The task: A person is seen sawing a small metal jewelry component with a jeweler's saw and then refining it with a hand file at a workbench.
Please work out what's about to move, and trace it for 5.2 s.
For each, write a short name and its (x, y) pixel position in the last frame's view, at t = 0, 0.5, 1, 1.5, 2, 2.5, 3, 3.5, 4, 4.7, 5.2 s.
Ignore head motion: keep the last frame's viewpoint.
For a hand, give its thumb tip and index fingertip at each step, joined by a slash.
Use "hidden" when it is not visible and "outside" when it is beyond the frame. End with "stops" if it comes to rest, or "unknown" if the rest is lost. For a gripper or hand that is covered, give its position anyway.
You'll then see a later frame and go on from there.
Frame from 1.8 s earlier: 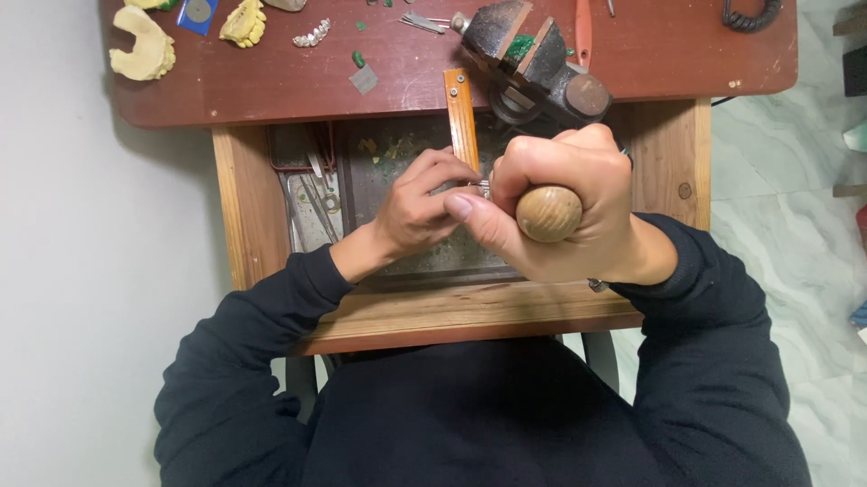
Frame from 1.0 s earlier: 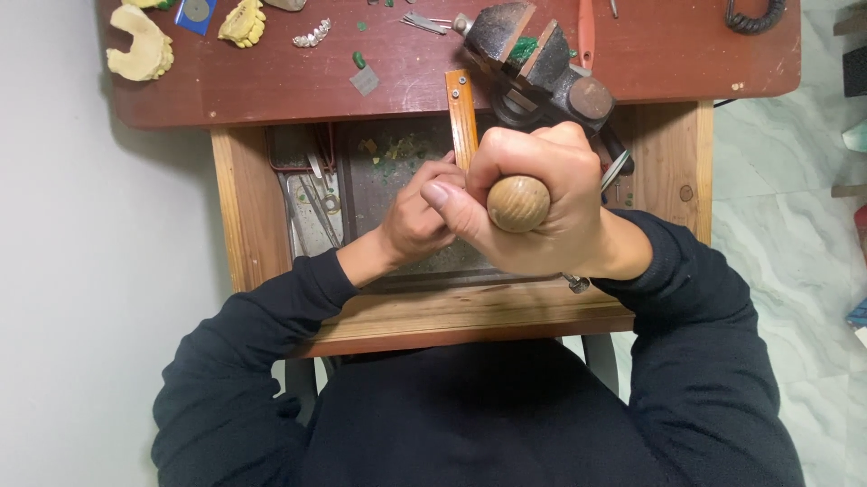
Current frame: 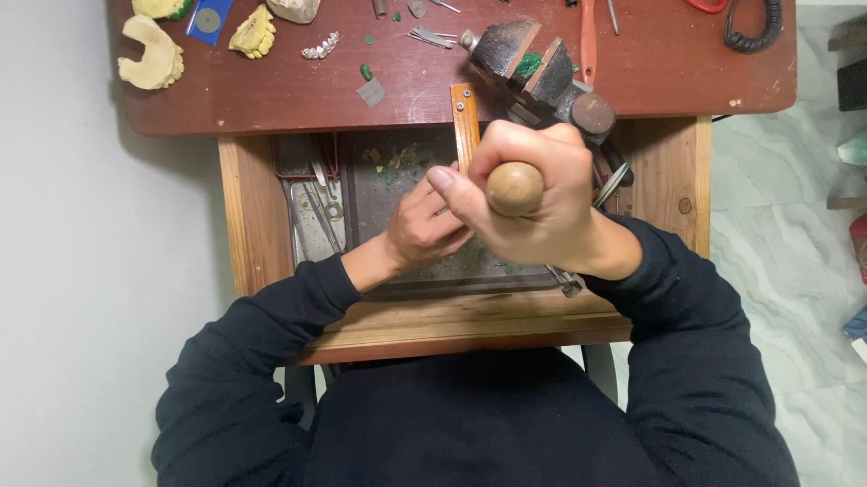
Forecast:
jeweler's saw with wooden handle: (515, 191) (499, 185) (488, 185) (497, 176) (527, 176) (545, 166) (532, 145) (526, 155) (533, 146) (507, 138) (496, 148)
left hand: (480, 215)/(477, 203) (478, 218)/(476, 202) (473, 218)/(473, 207) (483, 213)/(484, 203) (484, 213)/(482, 209) (489, 216)/(487, 210) (482, 189)/(479, 188) (483, 190)/(478, 185) (487, 191)/(483, 182) (488, 185)/(484, 186) (481, 189)/(470, 192)
right hand: (432, 174)/(479, 195) (428, 170)/(469, 186) (432, 164)/(456, 192) (437, 152)/(466, 182) (455, 152)/(487, 183) (469, 140)/(508, 173) (458, 113)/(500, 151) (447, 130)/(492, 159) (447, 121)/(489, 151) (448, 119)/(475, 146) (432, 127)/(464, 154)

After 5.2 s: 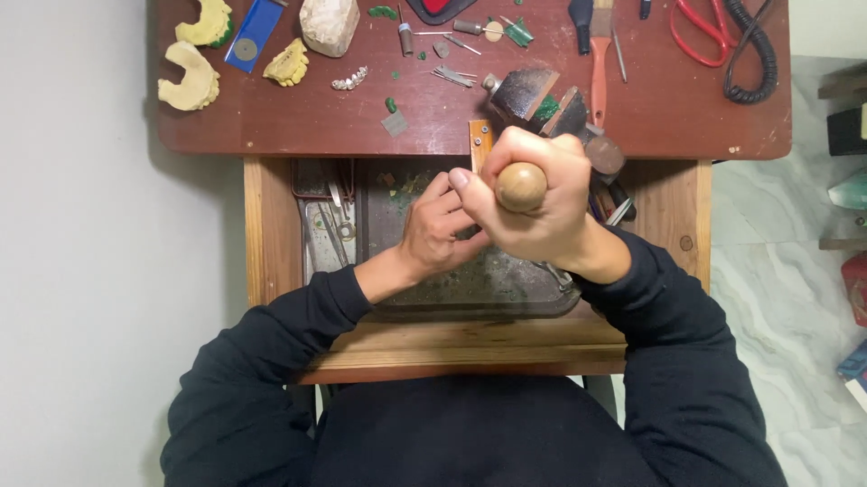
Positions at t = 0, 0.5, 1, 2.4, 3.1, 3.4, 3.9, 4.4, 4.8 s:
jeweler's saw with wooden handle: (522, 188) (498, 187) (535, 199) (647, 315) (641, 264) (576, 234) (546, 219) (543, 222) (532, 214)
small silver jewelry casting: hidden hidden hidden (520, 330) (520, 239) (505, 210) hidden hidden hidden
left hand: (496, 220)/(485, 222) (492, 222)/(482, 217) (494, 216)/(489, 208) (510, 313)/(497, 320) (508, 249)/(513, 243) (499, 224)/(497, 215) (484, 227)/(490, 215) (497, 237)/(493, 225) (498, 237)/(488, 232)
right hand: (463, 165)/(491, 192) (443, 165)/(468, 193) (471, 167)/(507, 203) (547, 314)/(544, 296) (547, 249)/(613, 265) (491, 225)/(550, 242) (466, 202)/(512, 225) (466, 202)/(510, 224) (468, 189)/(499, 220)

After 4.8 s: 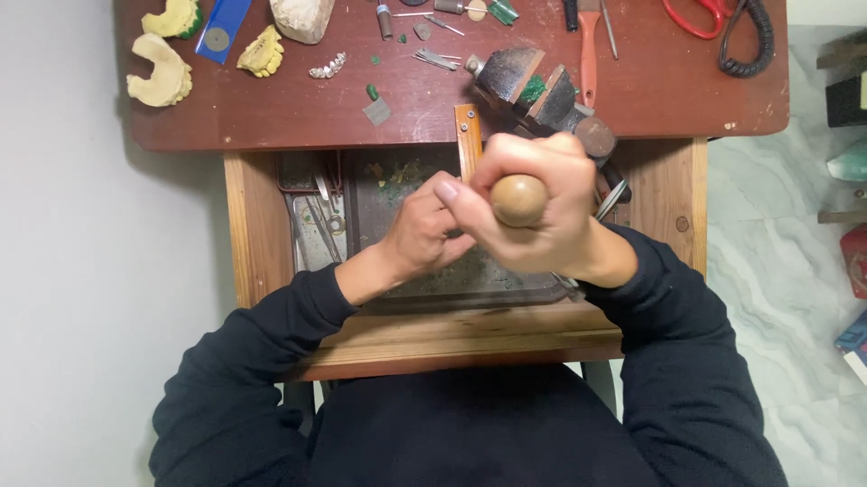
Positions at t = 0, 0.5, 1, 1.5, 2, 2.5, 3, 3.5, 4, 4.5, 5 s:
jeweler's saw with wooden handle: (519, 202) (513, 196) (524, 189) (511, 193) (496, 184) (503, 181) (494, 178) (504, 170) (524, 175) (539, 176) (563, 185)
right hand: (451, 178)/(485, 209) (457, 166)/(476, 203) (463, 161)/(487, 196) (454, 164)/(476, 198) (440, 165)/(460, 189) (437, 161)/(467, 187) (434, 161)/(460, 185) (449, 158)/(474, 179) (462, 154)/(486, 179) (468, 152)/(498, 180) (485, 150)/(522, 190)

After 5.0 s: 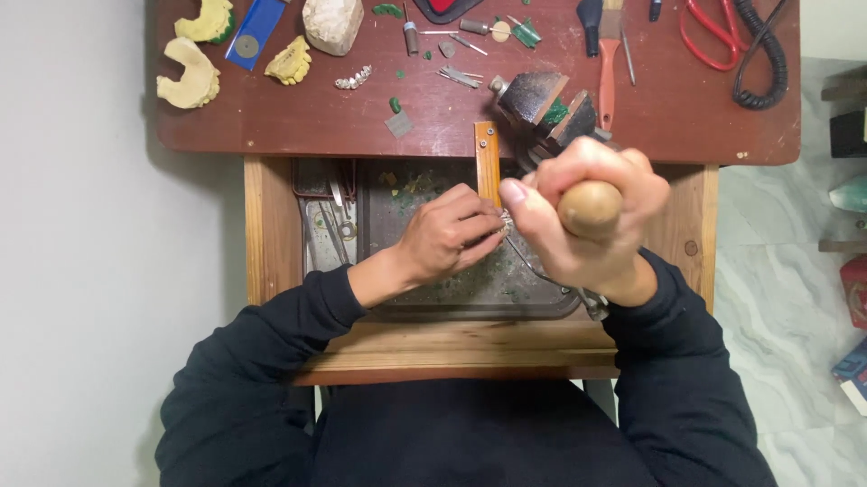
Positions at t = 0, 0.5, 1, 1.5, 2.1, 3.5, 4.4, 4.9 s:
jeweler's saw with wooden handle: (591, 210) (587, 220) (597, 204) (557, 189) (601, 187) (515, 175) (554, 168) (529, 171)
right hand: (515, 172)/(550, 212) (499, 185)/(538, 213) (510, 168)/(545, 197) (496, 161)/(519, 193) (529, 148)/(561, 186) (453, 157)/(485, 178) (486, 144)/(514, 174) (463, 147)/(502, 176)

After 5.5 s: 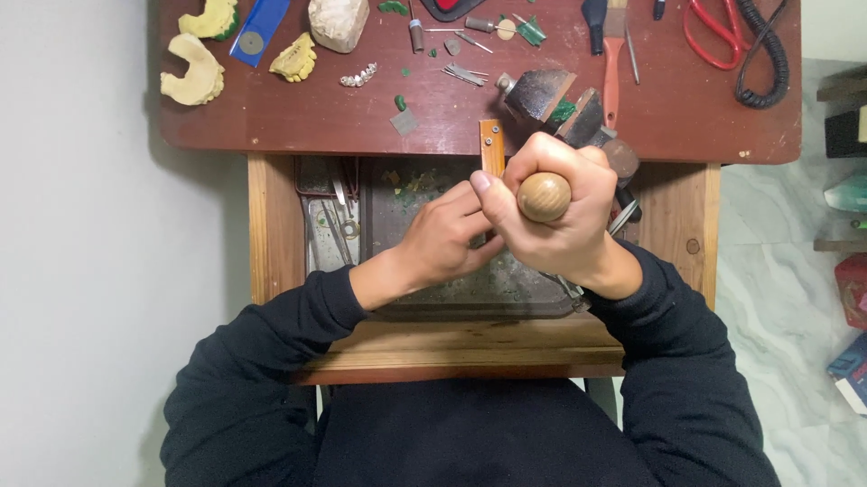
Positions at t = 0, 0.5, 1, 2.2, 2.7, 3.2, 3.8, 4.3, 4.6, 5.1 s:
jeweler's saw with wooden handle: (543, 198) (565, 195) (584, 193) (533, 174) (521, 164) (551, 168) (523, 183) (513, 177) (538, 182) (530, 175)
left hand: (512, 231)/(495, 229) (512, 224)/(510, 219) (511, 225)/(496, 220) (511, 219)/(498, 218) (505, 226)/(498, 206) (504, 222)/(492, 222) (508, 223)/(498, 208) (507, 226)/(494, 230) (509, 226)/(499, 224) (509, 223)/(503, 209)
right hand: (480, 167)/(509, 200) (495, 161)/(527, 197) (505, 159)/(540, 190) (477, 153)/(499, 175) (462, 146)/(499, 170) (486, 148)/(520, 170) (464, 162)/(486, 184) (460, 161)/(482, 180) (480, 161)/(505, 185) (469, 153)/(489, 172)

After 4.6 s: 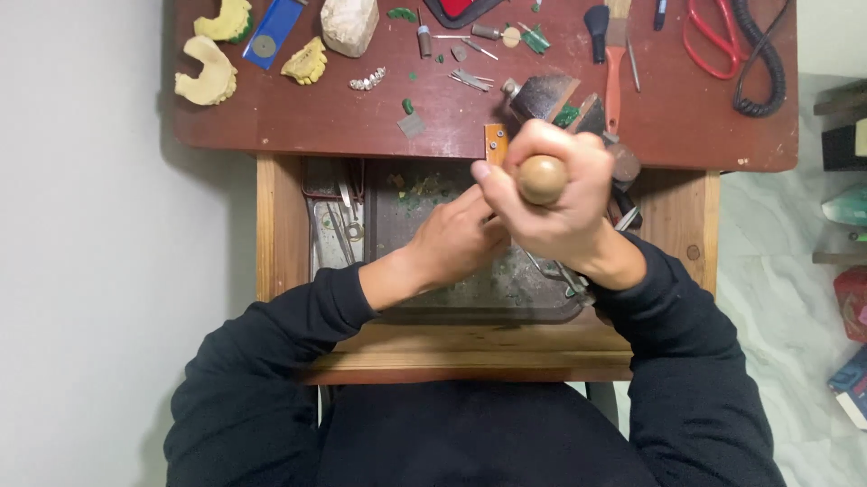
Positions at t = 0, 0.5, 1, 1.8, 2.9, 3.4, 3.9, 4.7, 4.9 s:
jeweler's saw with wooden handle: (540, 181) (533, 174) (536, 177) (553, 169) (609, 166) (605, 164) (594, 162) (637, 168) (588, 168)
left hand: (512, 228)/(501, 226) (511, 225)/(505, 211) (511, 228)/(507, 209) (509, 230)/(501, 220) stops
right hand: (484, 161)/(509, 184) (474, 153)/(493, 172) (479, 155)/(504, 179) (486, 148)/(522, 174) (530, 133)/(569, 173) (528, 129)/(564, 168) (525, 134)/(560, 169) (547, 139)/(583, 172) (522, 148)/(542, 175)

